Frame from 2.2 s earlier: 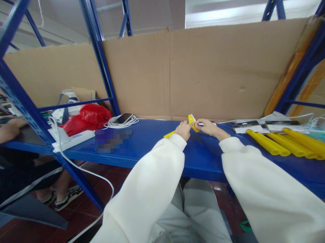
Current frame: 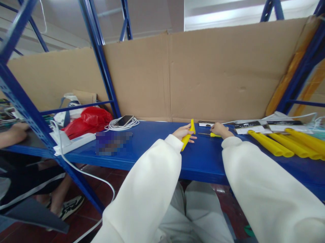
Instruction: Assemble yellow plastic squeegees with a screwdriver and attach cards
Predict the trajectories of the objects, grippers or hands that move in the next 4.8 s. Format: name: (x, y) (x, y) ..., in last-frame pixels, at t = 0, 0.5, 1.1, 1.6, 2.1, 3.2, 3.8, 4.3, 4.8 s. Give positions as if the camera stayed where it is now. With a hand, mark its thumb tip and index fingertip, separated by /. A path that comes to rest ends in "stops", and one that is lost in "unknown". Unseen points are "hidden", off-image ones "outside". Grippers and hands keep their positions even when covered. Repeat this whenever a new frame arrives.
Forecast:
green and yellow screwdriver: (214, 135) (214, 135) (214, 135) (214, 135) (216, 135) (210, 120) stops
left hand: (195, 133)/(193, 122) (194, 133)/(192, 121) (197, 132)/(197, 120) (198, 129)/(197, 117) (189, 128)/(185, 118) (191, 129)/(187, 121) stops
right hand: (211, 130)/(210, 131) (211, 130)/(209, 130) (193, 123)/(198, 121) (194, 118)/(201, 119) (214, 134)/(220, 134) (212, 110)/(217, 117) stops

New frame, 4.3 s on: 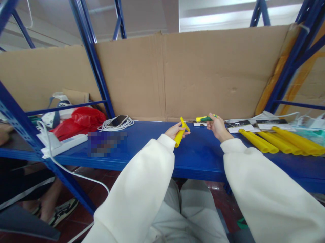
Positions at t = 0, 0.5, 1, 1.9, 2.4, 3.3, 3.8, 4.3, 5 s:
left hand: (186, 129)/(184, 121) (185, 129)/(184, 121) (184, 130)/(180, 122) stops

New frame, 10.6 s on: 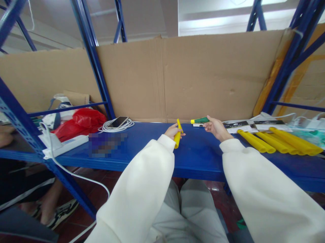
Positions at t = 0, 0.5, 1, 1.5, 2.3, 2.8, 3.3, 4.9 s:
green and yellow screwdriver: (198, 121) (198, 120) (199, 121) (197, 120) (197, 122) (200, 127) hidden (203, 133)

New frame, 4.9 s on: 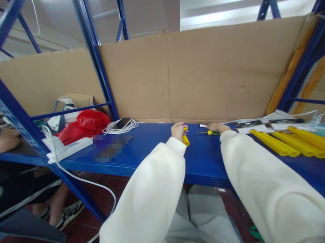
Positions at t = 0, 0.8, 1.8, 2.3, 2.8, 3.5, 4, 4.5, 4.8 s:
yellow plastic squeegee: (185, 135) (184, 136) (184, 136) (183, 136) (183, 135) (183, 135) (180, 132) (171, 127) (170, 127)
black and white header card: (207, 126) (210, 124) (200, 123) (198, 122) (204, 121) (198, 121) (197, 121) (200, 123) (202, 123)
left hand: (184, 128)/(184, 122) (184, 126)/(184, 121) (183, 128)/(184, 123) (183, 128)/(183, 124) (180, 126)/(180, 124) (187, 135)/(183, 130) (182, 127)/(181, 128) (168, 122)/(169, 122) (165, 123)/(165, 124)
right hand: (204, 127)/(206, 128) (210, 127)/(216, 120) (201, 128)/(202, 125) (202, 125)/(201, 125) (203, 124)/(208, 129) (203, 126)/(201, 128) (202, 125)/(202, 127) (206, 121)/(209, 124) (209, 121)/(212, 122)

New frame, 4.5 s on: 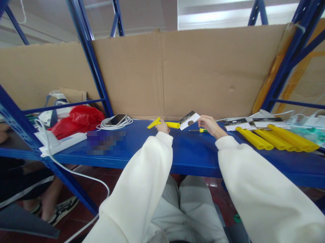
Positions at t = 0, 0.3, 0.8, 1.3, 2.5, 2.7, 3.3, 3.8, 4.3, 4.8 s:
yellow plastic squeegee: (164, 124) (163, 124) (166, 123) (173, 123) (191, 132) (192, 133) (196, 139) (190, 135) (186, 136) (189, 140)
black and white header card: (189, 120) (191, 120) (184, 121) (181, 120) (184, 115) (184, 116) (187, 125) (190, 121) (188, 121) (187, 123)
left hand: (161, 119)/(163, 120) (159, 120)/(158, 121) (165, 120)/(167, 119) (174, 117)/(175, 118) (172, 110)/(179, 115) (180, 116)/(180, 118) (182, 123)/(179, 118) (183, 120)/(179, 118) (189, 128)/(186, 118) (191, 132)/(192, 121)
right hand: (196, 119)/(199, 121) (198, 118)/(202, 119) (191, 123)/(194, 123) (189, 124)/(189, 124) (190, 122)/(189, 121) (191, 121)/(190, 120) (190, 123)/(190, 117) (194, 120)/(196, 114) (192, 121)/(190, 119) (190, 123)/(189, 121)

